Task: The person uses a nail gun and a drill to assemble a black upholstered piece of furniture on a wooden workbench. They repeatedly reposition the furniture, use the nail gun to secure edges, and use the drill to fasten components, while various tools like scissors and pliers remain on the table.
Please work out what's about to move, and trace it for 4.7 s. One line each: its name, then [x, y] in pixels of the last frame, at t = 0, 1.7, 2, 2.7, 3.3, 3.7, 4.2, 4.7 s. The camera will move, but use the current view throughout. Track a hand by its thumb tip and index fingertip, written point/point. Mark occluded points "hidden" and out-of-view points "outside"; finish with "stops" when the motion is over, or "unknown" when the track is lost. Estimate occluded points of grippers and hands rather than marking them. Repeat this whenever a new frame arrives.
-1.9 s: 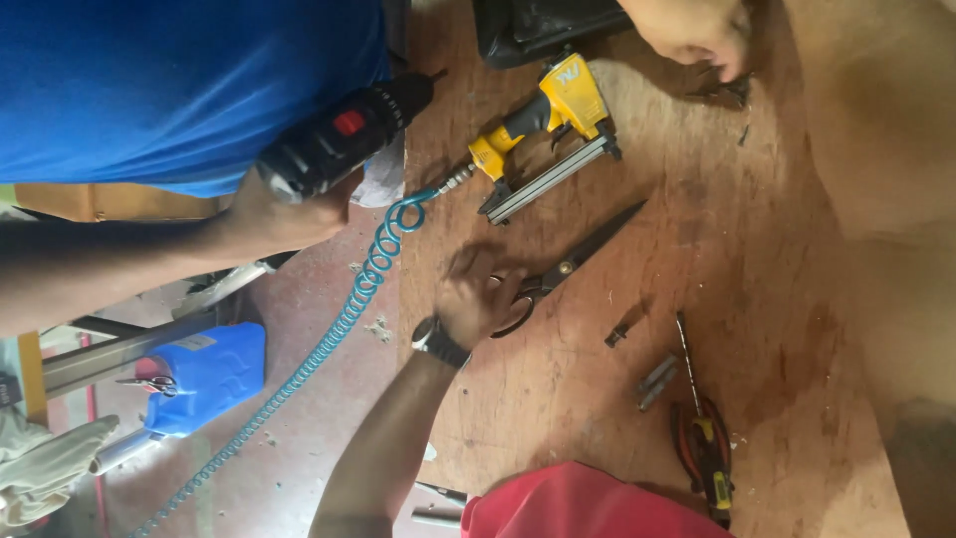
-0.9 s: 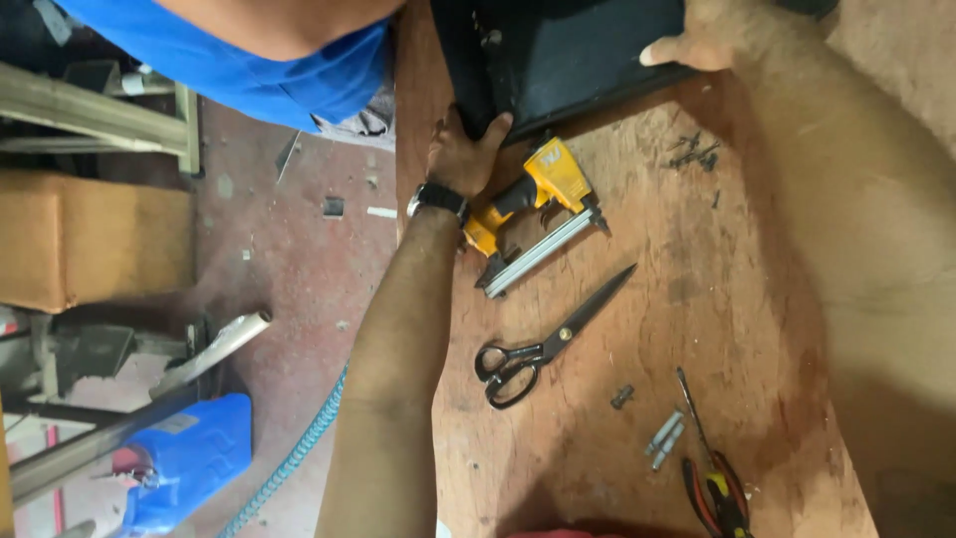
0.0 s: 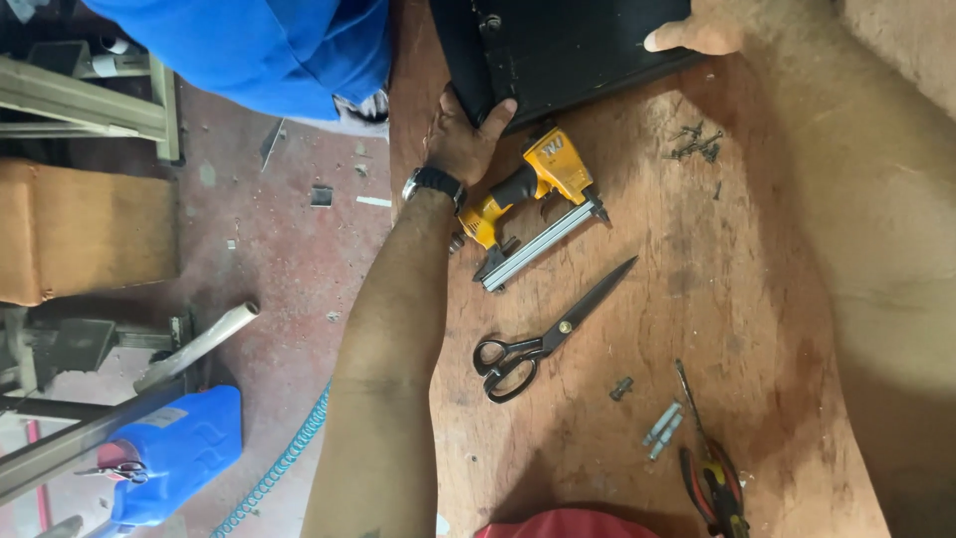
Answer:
black upholstered seat panel: [568, 48] [565, 61] [562, 52] outside outside outside outside outside

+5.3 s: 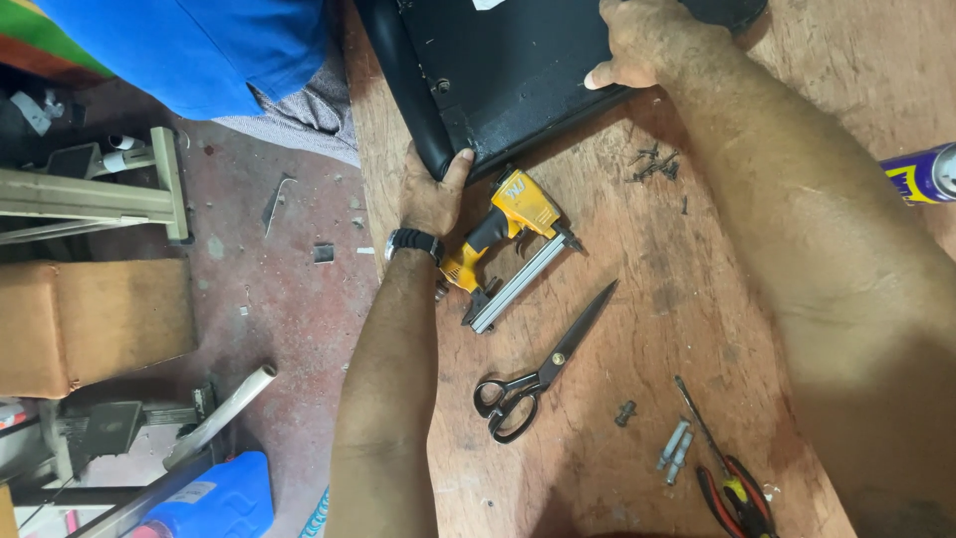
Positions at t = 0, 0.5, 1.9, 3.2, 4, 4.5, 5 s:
black upholstered seat panel: [523, 52] [519, 54] [518, 56] [507, 55] [519, 90] hidden hidden
left hand: [465, 151]/[426, 142] [465, 153]/[427, 140] [465, 153]/[430, 143] [448, 201]/[490, 190] [450, 383]/[414, 341] [453, 376]/[427, 327] [471, 366]/[451, 353]
right hand: [584, 82]/[613, 16] [585, 83]/[615, 20] [586, 81]/[628, 26] [586, 87]/[611, 38] [605, 65]/[620, 59] [732, 306]/[741, 307] [701, 316]/[707, 320]

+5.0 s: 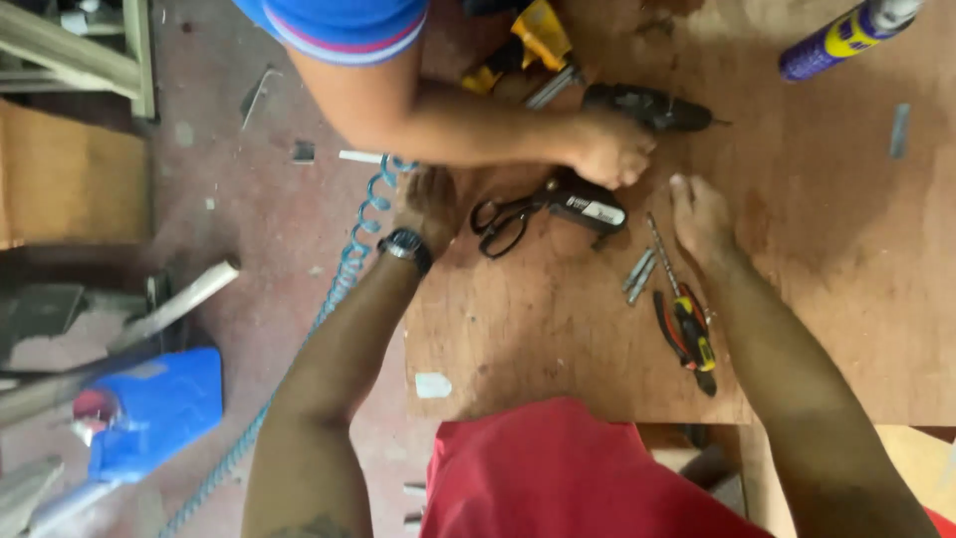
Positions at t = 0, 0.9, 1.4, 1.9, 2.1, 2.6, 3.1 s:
left hand: [479, 190]/[464, 172] [466, 199]/[466, 168] [489, 208]/[479, 174] [458, 208]/[452, 210] [446, 224]/[448, 206] [486, 188]/[475, 169] [551, 77]/[523, 14]
right hand: [680, 176]/[682, 189] [690, 170]/[695, 192] [684, 174]/[693, 193] [677, 186]/[696, 168] [675, 191]/[693, 175] [675, 191]/[689, 172] [684, 190]/[699, 167]

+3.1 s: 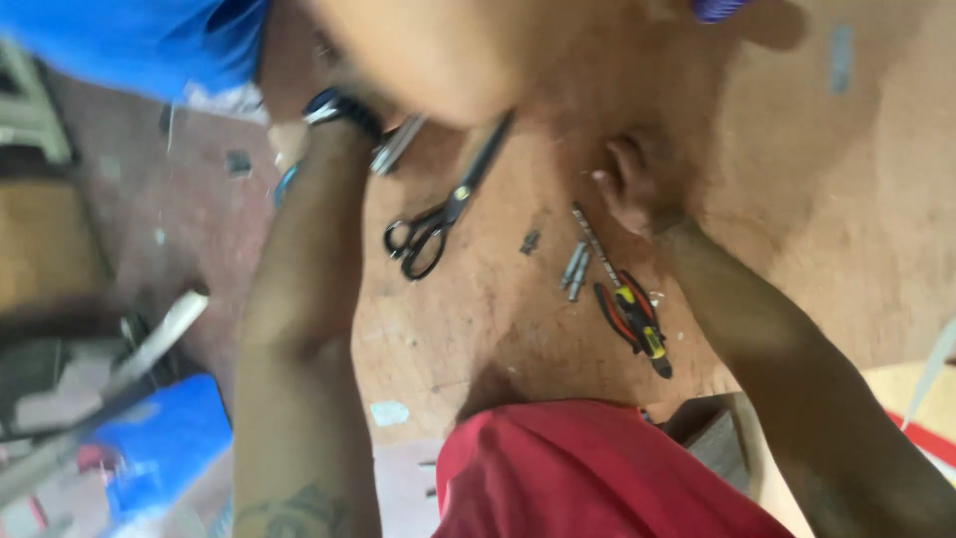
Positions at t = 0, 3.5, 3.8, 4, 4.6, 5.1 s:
left hand: [439, 63]/outside [467, 46]/[436, 18] unknown

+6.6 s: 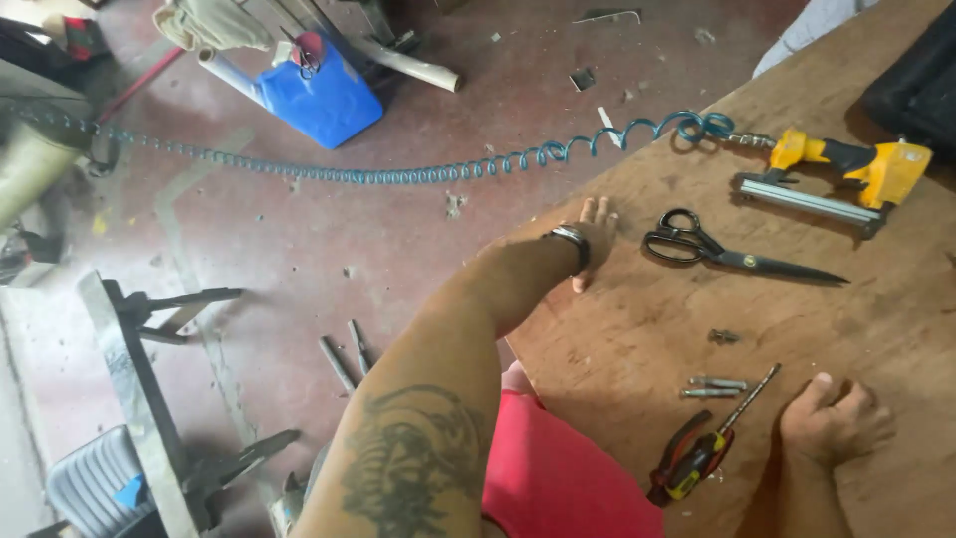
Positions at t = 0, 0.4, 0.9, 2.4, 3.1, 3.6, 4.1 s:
yellow pneumatic nail gun: [836, 173] [836, 173] [836, 173] [804, 168] [786, 146] [734, 153] [725, 119]
left hand: [577, 294]/[614, 213] [572, 289]/[602, 205] [561, 298]/[584, 215] [768, 157]/[786, 137] [738, 171]/[745, 157] [681, 166]/[708, 150] [690, 146]/[686, 138]
right hand: [833, 369]/[852, 383] [812, 359]/[845, 363] [784, 356]/[819, 352] [797, 359]/[828, 358] stops

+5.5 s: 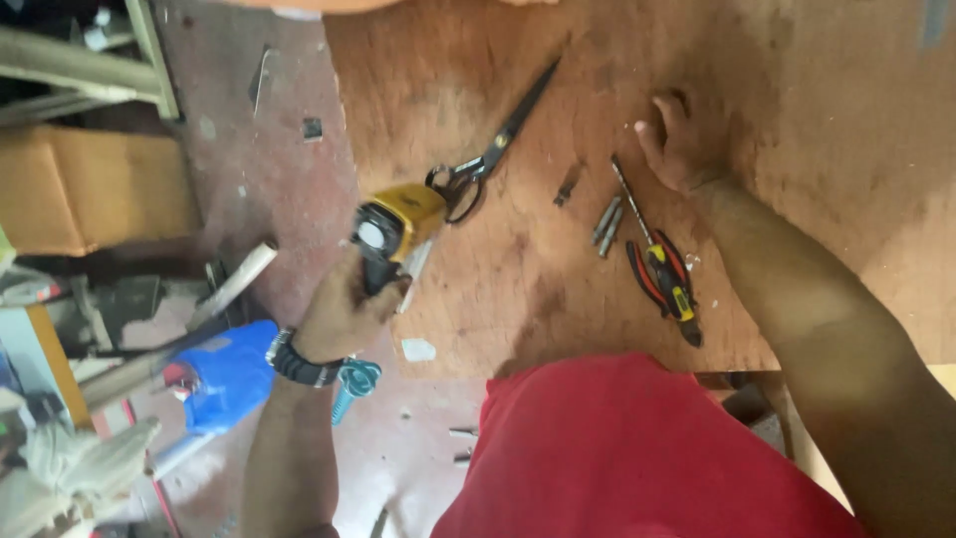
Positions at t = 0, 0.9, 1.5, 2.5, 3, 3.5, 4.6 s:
yellow pneumatic nail gun: [397, 239] [516, 222] [508, 255] [554, 251] [535, 268] stops
red and black pliers: [663, 285] [661, 277] [714, 245] stops
yellow and black screwdriver: [653, 242] [659, 250] [713, 201] stops
pair of silver bolts: [608, 224] [608, 224] [613, 226] [683, 165] stops
left hand: [402, 285]/[400, 246] [546, 276]/[520, 261] [540, 298]/[517, 275] [571, 291]/[542, 250] [393, 228]/[363, 221] [383, 222]/[369, 225] [381, 219]/[373, 228]
right hand: [643, 124]/[658, 101] [655, 309]/[672, 262] [628, 288]/[628, 240] [779, 154]/[812, 118] [832, 164]/[891, 130] unknown

